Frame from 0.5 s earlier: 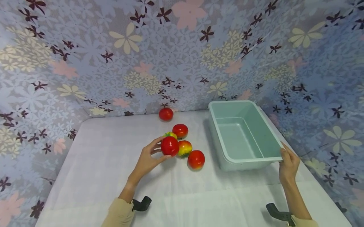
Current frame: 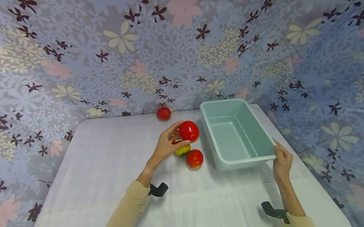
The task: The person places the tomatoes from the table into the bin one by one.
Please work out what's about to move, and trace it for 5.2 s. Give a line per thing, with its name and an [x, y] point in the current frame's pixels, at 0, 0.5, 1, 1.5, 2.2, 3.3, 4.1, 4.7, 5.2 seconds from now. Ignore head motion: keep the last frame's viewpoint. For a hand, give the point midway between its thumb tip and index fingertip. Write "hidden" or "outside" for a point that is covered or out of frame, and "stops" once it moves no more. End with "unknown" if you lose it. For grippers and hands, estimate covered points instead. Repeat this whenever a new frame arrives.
mint green plastic bin: [237, 134] [231, 136] stops
red tomato: [189, 131] [201, 125] [211, 127] [215, 130] [233, 148] stops
left hand: [190, 130] [202, 124] [213, 125] [218, 128] [204, 133] [198, 151] [202, 158] [199, 158] [200, 155]

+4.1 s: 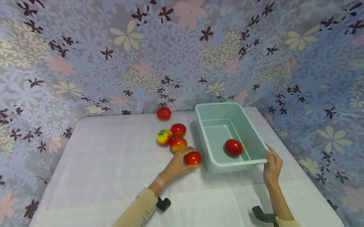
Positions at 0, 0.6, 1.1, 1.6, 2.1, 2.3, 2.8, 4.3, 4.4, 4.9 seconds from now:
red and yellow tomato: [193, 159] [191, 158] [192, 157] [189, 153] [186, 153] [184, 150] [184, 142] [208, 123] [209, 123] [214, 122]
left hand: [201, 157] [199, 157] [199, 155] [196, 152] [191, 151] [189, 148] [190, 140] [210, 119] [211, 119] [217, 119]

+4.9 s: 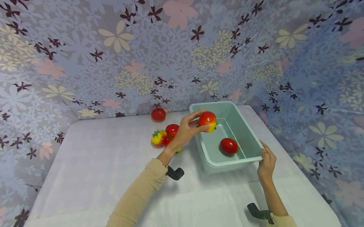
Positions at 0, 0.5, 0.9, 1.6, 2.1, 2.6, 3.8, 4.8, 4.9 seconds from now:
red and yellow tomato: [208, 122] [211, 124] [212, 125] [219, 157] stops
left hand: [210, 118] [216, 121] [219, 124] [212, 120] [196, 120] [180, 130] [176, 141] stops

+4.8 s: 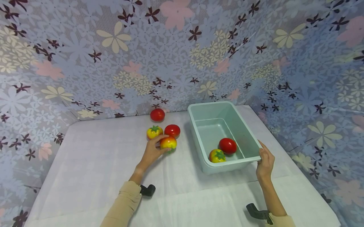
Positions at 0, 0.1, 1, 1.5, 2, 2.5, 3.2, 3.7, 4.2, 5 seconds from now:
red and yellow tomato: [168, 144] [168, 144] [175, 130] [184, 124] [198, 121] [206, 121] [210, 125] [208, 136] stops
left hand: [175, 142] [175, 142] [179, 128] [188, 122] [201, 119] [209, 119] [214, 123] [210, 123] [196, 121] [162, 124]

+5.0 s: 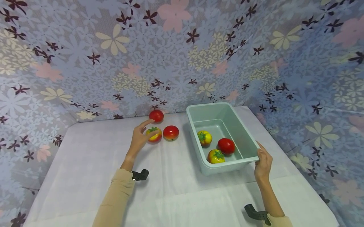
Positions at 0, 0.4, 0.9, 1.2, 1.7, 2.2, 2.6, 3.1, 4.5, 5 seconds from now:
yellow-topped tomato with green stem: [154, 134] [154, 134] [153, 134] [153, 135] [154, 131] [163, 120] [172, 116] [189, 115] [213, 129] [208, 143]
left hand: [161, 125] [159, 130] [160, 133] [160, 134] [160, 130] [168, 120] [177, 115] [193, 115] [217, 128] [215, 124]

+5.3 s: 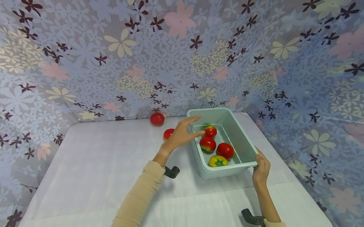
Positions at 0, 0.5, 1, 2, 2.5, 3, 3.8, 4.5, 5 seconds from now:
red tomato with yellow underside: [169, 134] [169, 134] [169, 134] [169, 134] [171, 136] [171, 136] [172, 131] [172, 124] [173, 118]
left hand: [207, 124] [182, 123] [178, 126] [176, 129] [177, 133] [176, 135] [176, 130] [176, 122] [176, 117]

